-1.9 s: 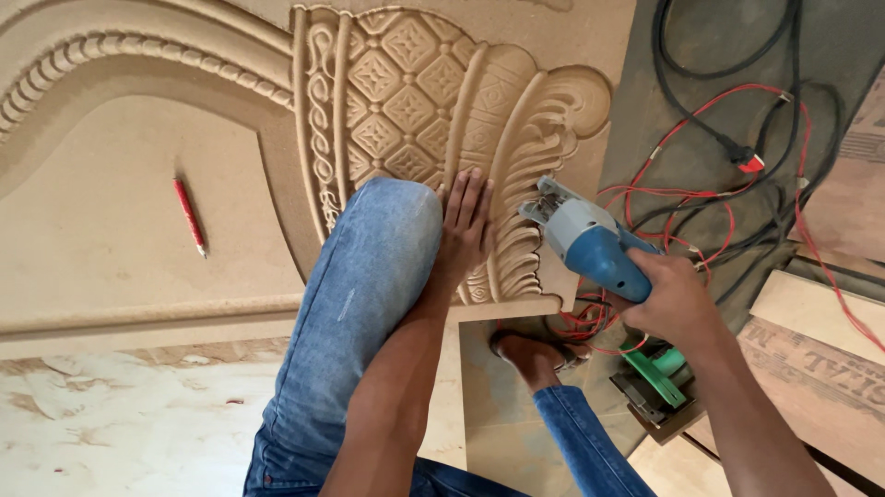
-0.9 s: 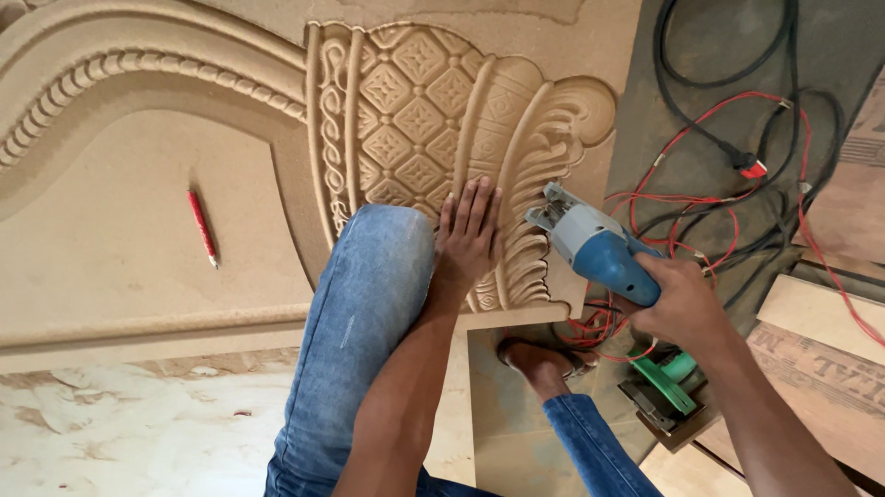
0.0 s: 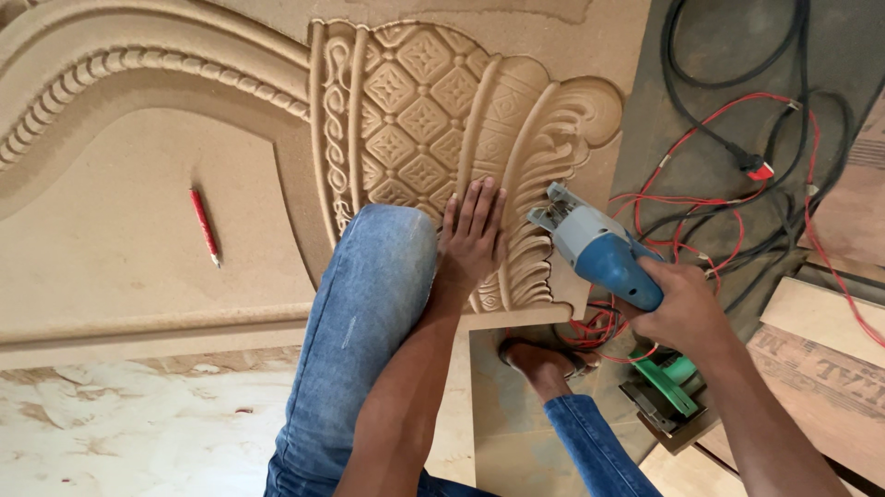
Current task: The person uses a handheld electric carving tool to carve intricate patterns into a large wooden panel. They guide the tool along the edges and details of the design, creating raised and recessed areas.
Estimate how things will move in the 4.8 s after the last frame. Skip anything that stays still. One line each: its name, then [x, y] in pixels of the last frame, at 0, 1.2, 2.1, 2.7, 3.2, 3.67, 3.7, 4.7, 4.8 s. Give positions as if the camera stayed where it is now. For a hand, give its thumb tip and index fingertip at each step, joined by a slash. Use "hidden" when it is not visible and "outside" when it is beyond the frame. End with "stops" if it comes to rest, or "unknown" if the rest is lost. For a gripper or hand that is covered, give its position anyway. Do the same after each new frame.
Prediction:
blue and grey electric jigsaw: [602, 254] [592, 262] [585, 269] [582, 269] [586, 266] [577, 260] [577, 260] [573, 250] [577, 247]
left hand: [502, 228]/[500, 189] [500, 227]/[498, 190] [497, 230]/[493, 194] [494, 232]/[490, 195] [492, 232]/[488, 193] [487, 229]/[481, 191] [487, 229]/[480, 191] [495, 172]/[495, 127] [496, 171]/[493, 126]
right hand: [619, 309]/[625, 279] [596, 308]/[608, 293] [576, 304]/[593, 303] [573, 306]/[591, 302] [579, 306]/[591, 295] [571, 300]/[586, 290] [571, 299]/[586, 289] [565, 282]/[577, 278] [566, 282]/[576, 277]

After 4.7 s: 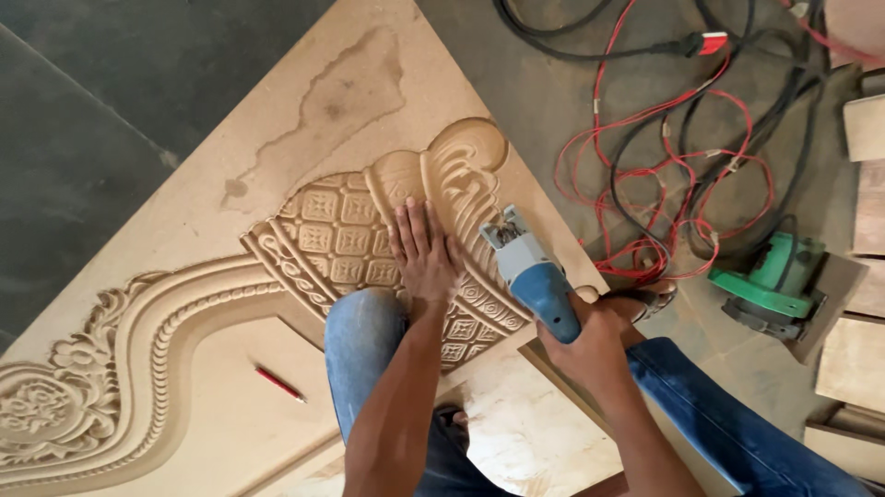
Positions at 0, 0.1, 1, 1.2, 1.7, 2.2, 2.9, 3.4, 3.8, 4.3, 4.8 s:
blue and grey electric jigsaw: [535, 280] [534, 279] [529, 282] [525, 282] [524, 281] [516, 278] [523, 279] [523, 277] stops
right hand: [538, 316]/[553, 303] [534, 320]/[547, 305] [524, 321]/[528, 312] [516, 319]/[524, 314] [511, 318]/[517, 313] [504, 313]/[511, 305] [504, 315]/[511, 313] [502, 310]/[509, 308] [500, 313]/[507, 312] [502, 309]/[511, 304] [507, 306]/[515, 304]

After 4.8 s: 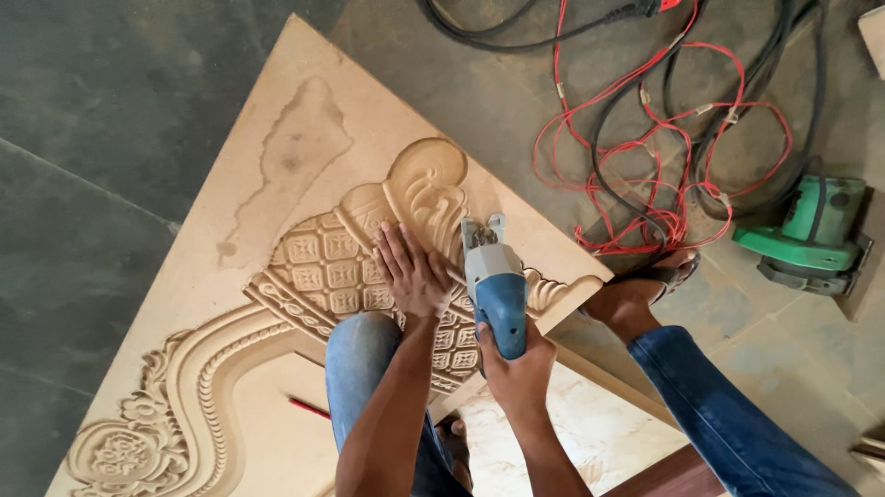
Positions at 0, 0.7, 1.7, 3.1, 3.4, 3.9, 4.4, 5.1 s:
blue and grey electric jigsaw: [499, 287] [500, 286] [502, 283] [515, 277] stops
right hand: [482, 325]/[494, 321] [485, 324]/[495, 315] [491, 321]/[504, 314] [526, 319]/[535, 303] [527, 319]/[539, 304] [525, 323]/[538, 313] [528, 322]/[541, 309] [529, 318]/[542, 297]

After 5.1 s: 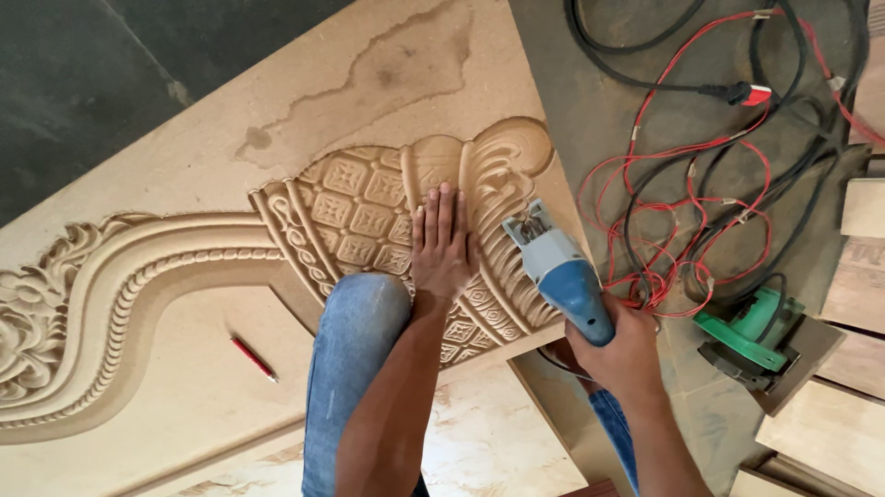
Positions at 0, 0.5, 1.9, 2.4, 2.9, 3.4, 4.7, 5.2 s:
blue and grey electric jigsaw: [564, 275] [565, 272] [568, 264] [568, 263] [573, 259] [575, 258] [702, 297] [714, 250]
left hand: [470, 232]/[458, 195] [469, 229]/[457, 192] [471, 229]/[457, 192] [472, 227]/[459, 190] [474, 226]/[460, 188] [475, 224]/[460, 186] [476, 226]/[462, 189] [488, 222]/[474, 185]
right hand: [569, 319]/[585, 304] [575, 317]/[591, 302] [587, 311]/[599, 296] [586, 310]/[592, 282] [594, 313]/[601, 279] [595, 309]/[607, 280] [725, 364]/[748, 317] [755, 311]/[757, 256]

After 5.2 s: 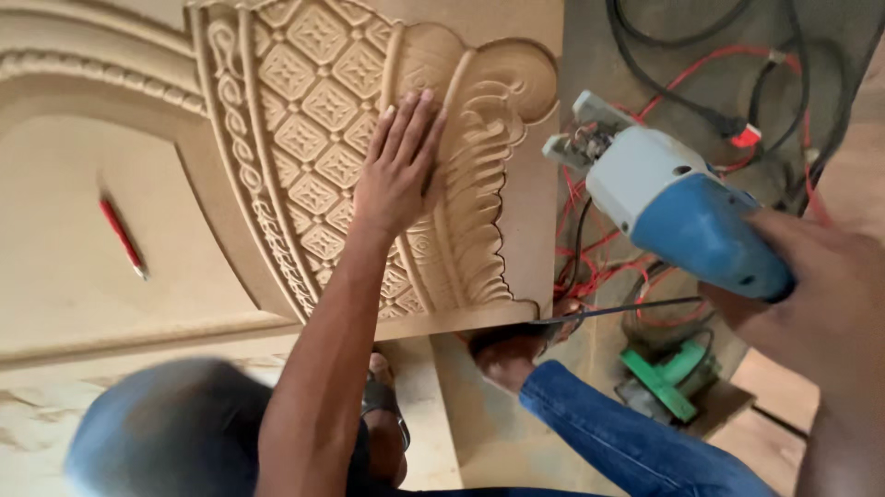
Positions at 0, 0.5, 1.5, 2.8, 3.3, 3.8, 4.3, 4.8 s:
blue and grey electric jigsaw: [680, 210] [626, 194] [608, 139] [580, 150] [585, 158] [585, 171] stops
left hand: [437, 163]/[435, 112] [476, 236]/[465, 197] [515, 227]/[448, 165] [505, 204]/[468, 159] [505, 209]/[467, 157] [505, 211]/[476, 154] stops
right hand: [705, 280]/[722, 219] [692, 237]/[657, 185] [688, 177]/[622, 132] [624, 179]/[588, 149] [637, 201]/[596, 153] [626, 217]/[599, 172] [627, 221]/[601, 184] [636, 221]/[604, 181]

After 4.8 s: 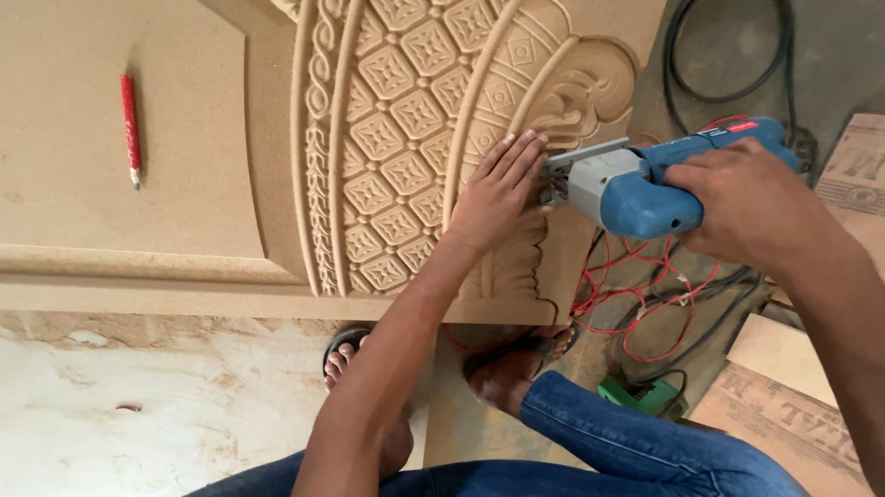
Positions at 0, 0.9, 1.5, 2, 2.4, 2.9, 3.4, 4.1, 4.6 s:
blue and grey electric jigsaw: [653, 185] [650, 186] [650, 187] [647, 192] [643, 195] [636, 196] [633, 200] stops
left hand: [549, 210]/[541, 148] [548, 210]/[539, 149] [544, 209]/[543, 144] [550, 210]/[543, 145] [543, 209]/[541, 145] [541, 210]/[540, 144] [515, 194]/[539, 142] [516, 266]/[531, 238] [512, 269]/[528, 238]
right hand: [693, 235]/[673, 192] [693, 234]/[673, 192] [692, 233]/[675, 190] [687, 241]/[673, 189] [676, 244]/[670, 191] [671, 239]/[658, 193] [677, 241]/[667, 208] [667, 232]/[650, 195] [667, 233]/[656, 201]

